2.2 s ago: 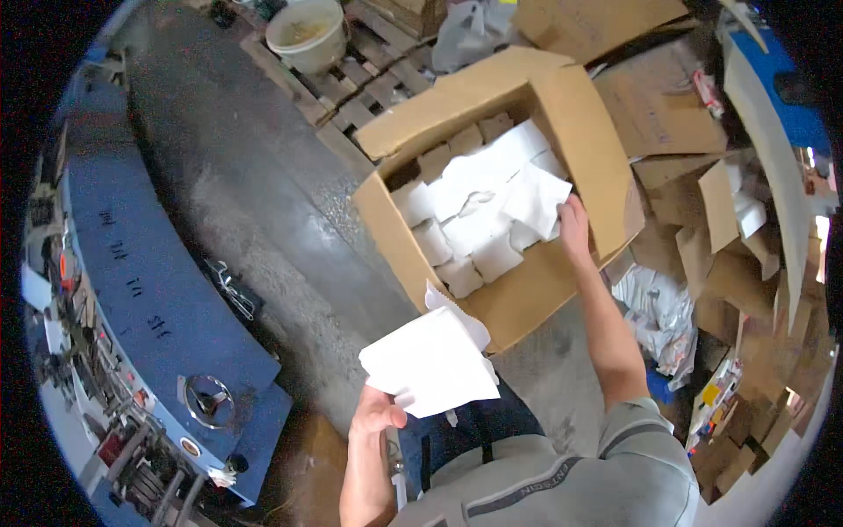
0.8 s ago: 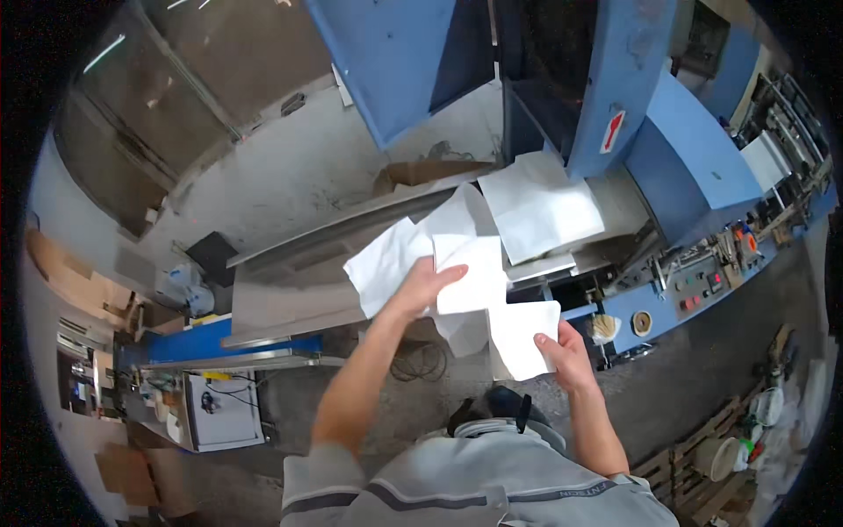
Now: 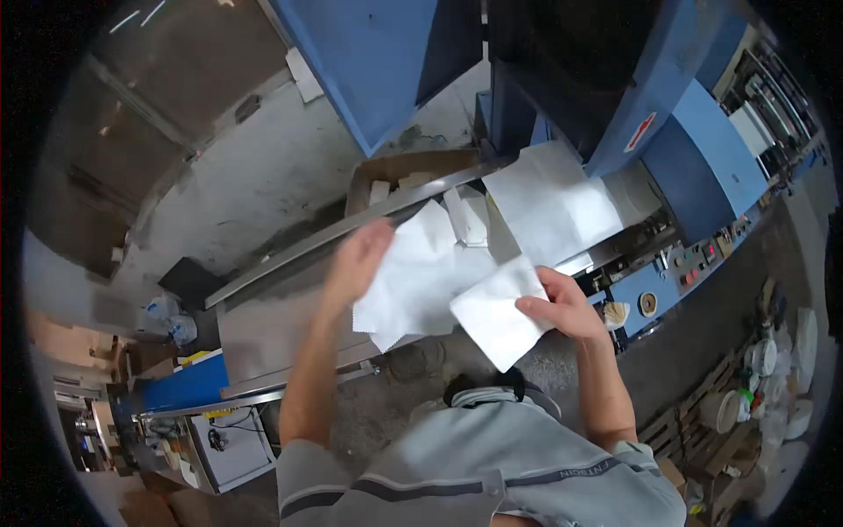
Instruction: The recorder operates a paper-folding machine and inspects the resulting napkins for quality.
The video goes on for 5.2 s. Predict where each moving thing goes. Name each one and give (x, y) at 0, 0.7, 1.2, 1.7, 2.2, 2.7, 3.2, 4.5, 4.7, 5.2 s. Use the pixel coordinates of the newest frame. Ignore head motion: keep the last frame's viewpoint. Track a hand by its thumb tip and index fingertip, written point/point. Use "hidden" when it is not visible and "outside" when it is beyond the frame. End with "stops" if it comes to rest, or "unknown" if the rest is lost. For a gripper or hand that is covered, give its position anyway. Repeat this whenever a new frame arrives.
thick stack of white napkins with gold logo: (501, 312) (505, 276) (471, 304) (436, 321) (424, 312) (422, 304) (446, 314) (469, 327) (472, 324) (469, 315)
loose bunch of folded white napkins: (468, 216) (468, 216) (468, 216) (468, 216) (459, 213) (456, 215) (416, 284) (447, 286) (451, 282) (458, 281)
left hand: (396, 247)/(393, 225) (473, 271)/(480, 265) (467, 302)/(469, 297) (432, 321)/(436, 315) (418, 311)/(424, 304) (415, 303)/(422, 296) (401, 280)/(429, 269) (437, 312)/(459, 286) (439, 311)/(455, 282) (443, 315)/(457, 278)
right hand: (526, 303)/(519, 286) (532, 290)/(530, 275) (529, 284)/(518, 270) (463, 234)/(497, 208) (474, 232)/(494, 217) (479, 227)/(492, 222) (476, 292)/(451, 255) (490, 283)/(492, 271) (498, 271)/(499, 264) (502, 298)/(502, 255)

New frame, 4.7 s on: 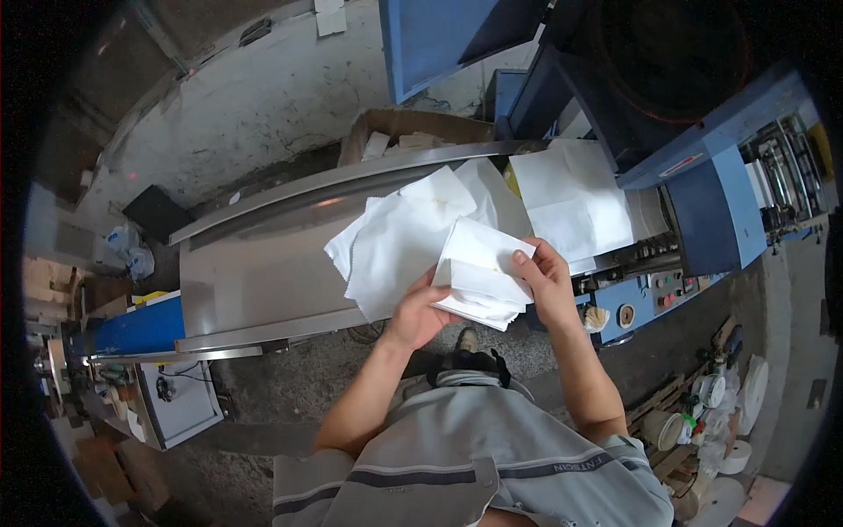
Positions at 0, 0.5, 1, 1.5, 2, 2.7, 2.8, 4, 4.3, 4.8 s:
thick stack of white napkins with gold logo: (479, 308) (477, 298) (478, 299) (472, 287) (482, 281) (488, 274) (486, 265) (496, 268) (501, 271) (502, 295)
loose bunch of folded white napkins: (483, 263) (489, 264) (489, 265) (518, 249) (511, 235) (489, 249) (485, 247) hidden hidden hidden
left hand: (449, 289)/(466, 258) (452, 294)/(468, 255) (455, 266)/(467, 254) (453, 267)/(468, 255) (475, 286)/(482, 259) (464, 260)/(482, 241) (472, 260)/(480, 241) (479, 256)/(481, 246) (489, 268)/(485, 247) (483, 294)/(491, 270)
right hand: (518, 257)/(517, 249) (519, 287)/(521, 241) (516, 309)/(517, 244) (558, 249)/(557, 240) (551, 252)/(562, 254) (522, 268)/(535, 249) (518, 270)/(533, 252) (522, 272)/(514, 252) (520, 279)/(520, 253) (535, 295)/(529, 268)

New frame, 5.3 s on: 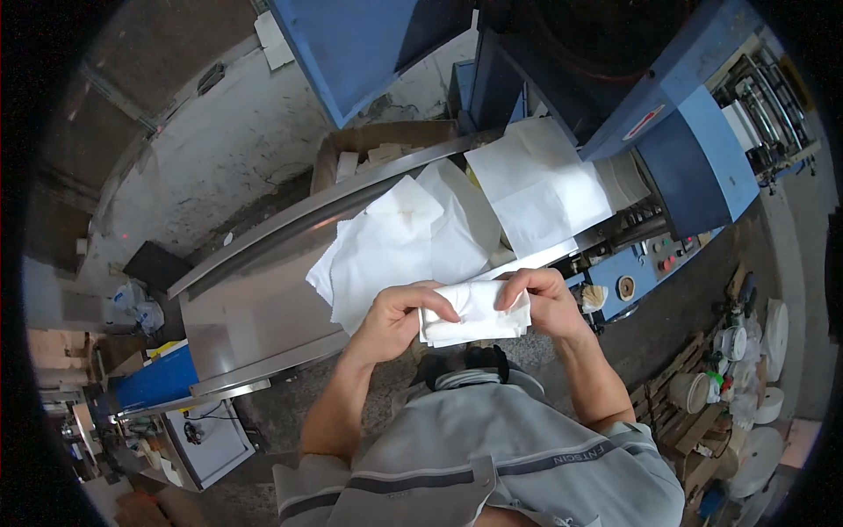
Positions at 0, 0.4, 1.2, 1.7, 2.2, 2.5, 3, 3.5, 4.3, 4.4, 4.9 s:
thick stack of white napkins with gold logo: (474, 312) (470, 301) (456, 281) (394, 300) (378, 312) (378, 306) (383, 290) (453, 312) (454, 302) stops
single white napkin with gold logo: hidden hidden hidden hidden hidden hidden (417, 250) (437, 210) (452, 279) (456, 280) (446, 284)
left hand: (431, 315)/(456, 317) (449, 293)/(455, 280) (422, 287)/(431, 261) (390, 309)/(393, 289) (371, 319)/(373, 301) (370, 312)/(374, 294) (368, 285)/(377, 274) (438, 300)/(451, 299) unknown
right hand: (510, 303)/(509, 305) (517, 301)/(502, 307) (483, 285)/(473, 264) (427, 207)/(431, 201) (435, 199)/(445, 195) (438, 191)/(443, 184) (455, 211)/(431, 180) (484, 188)/(471, 140) (462, 233)/(462, 212) (462, 234)/(459, 221) (475, 227)/(460, 218)

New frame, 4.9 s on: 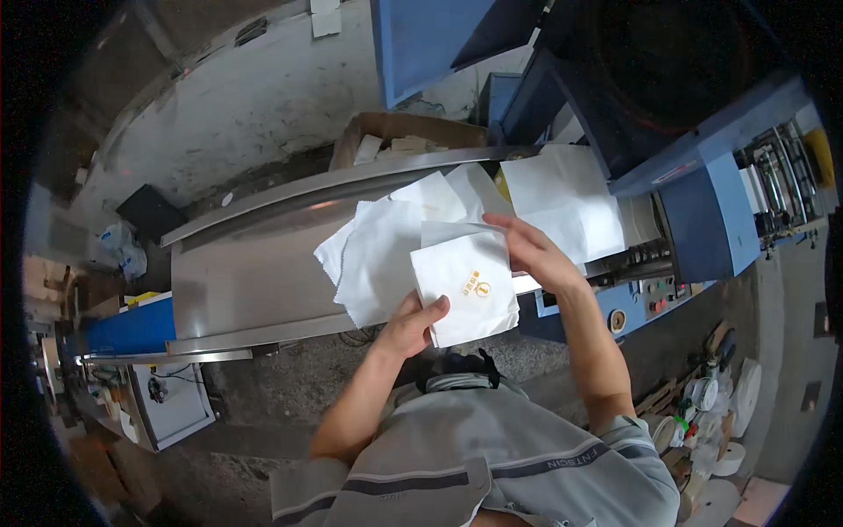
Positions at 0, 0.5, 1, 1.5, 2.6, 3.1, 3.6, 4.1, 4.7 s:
thick stack of white napkins with gold logo: (465, 303) (461, 299) (456, 295) (455, 289) (470, 303) (458, 314) (441, 323) (438, 321) (462, 303)
single white napkin with gold logo: (466, 283) (462, 275) (459, 267) (502, 228) (475, 250) (464, 263) (450, 277) (443, 266) (457, 287)
plain white folded napkin: hidden hidden hidden hidden hidden (471, 213) (492, 185) (472, 203) (472, 203)
left hand: (449, 300)/(459, 276) (462, 304)/(467, 273) (461, 301)/(459, 272) (451, 296)/(451, 266) (457, 276)/(461, 260) (448, 288)/(453, 266) (431, 300)/(435, 280) (424, 293)/(429, 270) (392, 257)/(438, 250)
right hand: (509, 233)/(490, 222) (490, 261)/(486, 222) (492, 276)/(489, 253) (556, 213)/(559, 203) (519, 216)/(516, 207) (508, 206)/(482, 217) (532, 162)/(518, 163) (483, 245)/(481, 225) (497, 262)/(496, 225)

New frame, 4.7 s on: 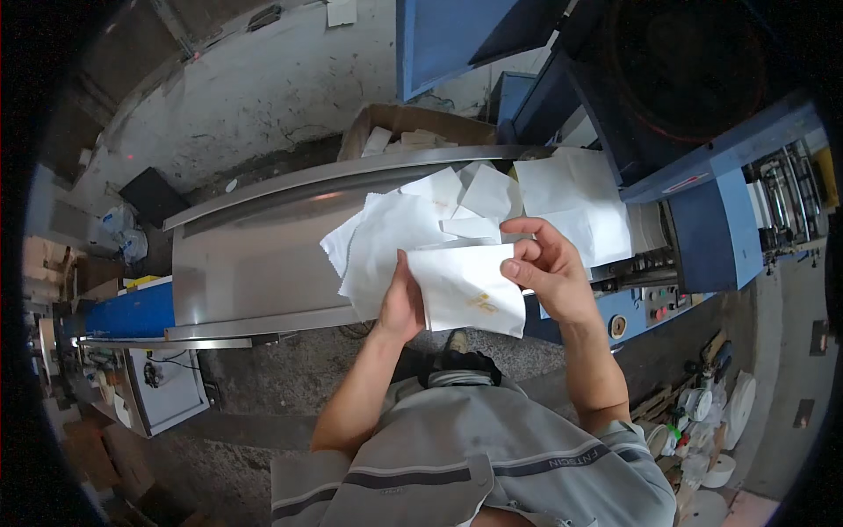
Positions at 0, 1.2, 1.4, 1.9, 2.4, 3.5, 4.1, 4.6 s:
thick stack of white napkins with gold logo: (470, 302) (456, 279) (454, 279) (470, 305) (462, 284) (483, 308) (483, 316) (475, 307)
left hand: (403, 251)/(449, 246) (441, 267)/(448, 257) (434, 264)/(441, 257) (426, 287)/(444, 274) (451, 274)/(456, 264) (468, 311)/(480, 285) (460, 314)/(467, 299) (461, 317)/(459, 296)
right hand: (511, 263)/(511, 226) (485, 274)/(476, 260) (478, 276)/(469, 266) (500, 304)/(498, 300) (491, 275)/(483, 253) (505, 305)/(496, 287) (517, 305)/(506, 313) (500, 313)/(494, 292)

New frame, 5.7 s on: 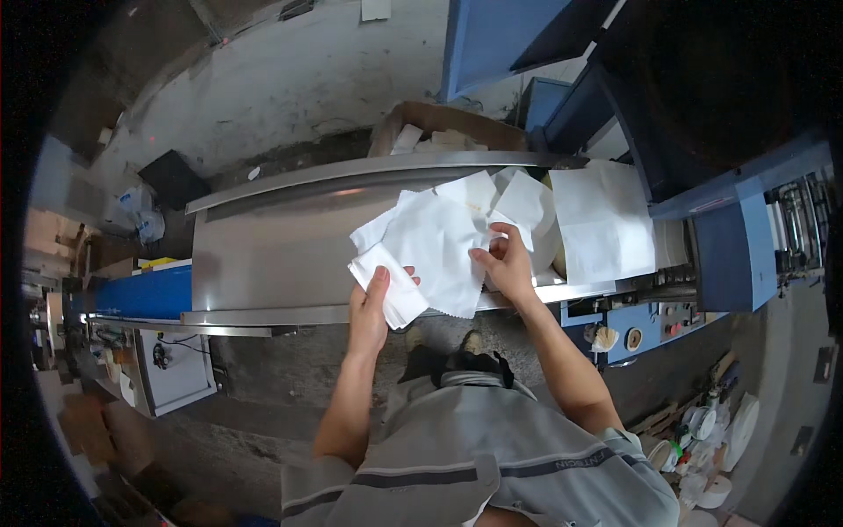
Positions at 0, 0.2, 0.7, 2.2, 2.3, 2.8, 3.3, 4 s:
thick stack of white napkins with gold logo: (389, 286) (390, 282) (446, 289) (419, 252) (426, 247) (471, 253) (519, 269) (503, 243)
large unfolded tissue sheet with serrated edge: (441, 250) (445, 247) (453, 272) (433, 232) (439, 227) (468, 225) (582, 288) (582, 228)
left hand: (386, 268)/(398, 260) (383, 263)/(401, 257) (444, 255)/(463, 254) (441, 232)/(449, 221) (452, 231)/(456, 216) (472, 236)/(478, 218) (534, 300)/(531, 244) (531, 251)/(518, 218)
right hand: (479, 252)/(495, 228) (494, 232)/(512, 196) (511, 299)/(482, 290) (519, 285)/(525, 265) (503, 287)/(526, 246) (507, 258)/(510, 242) (526, 289)/(539, 262) (522, 269)/(527, 247)

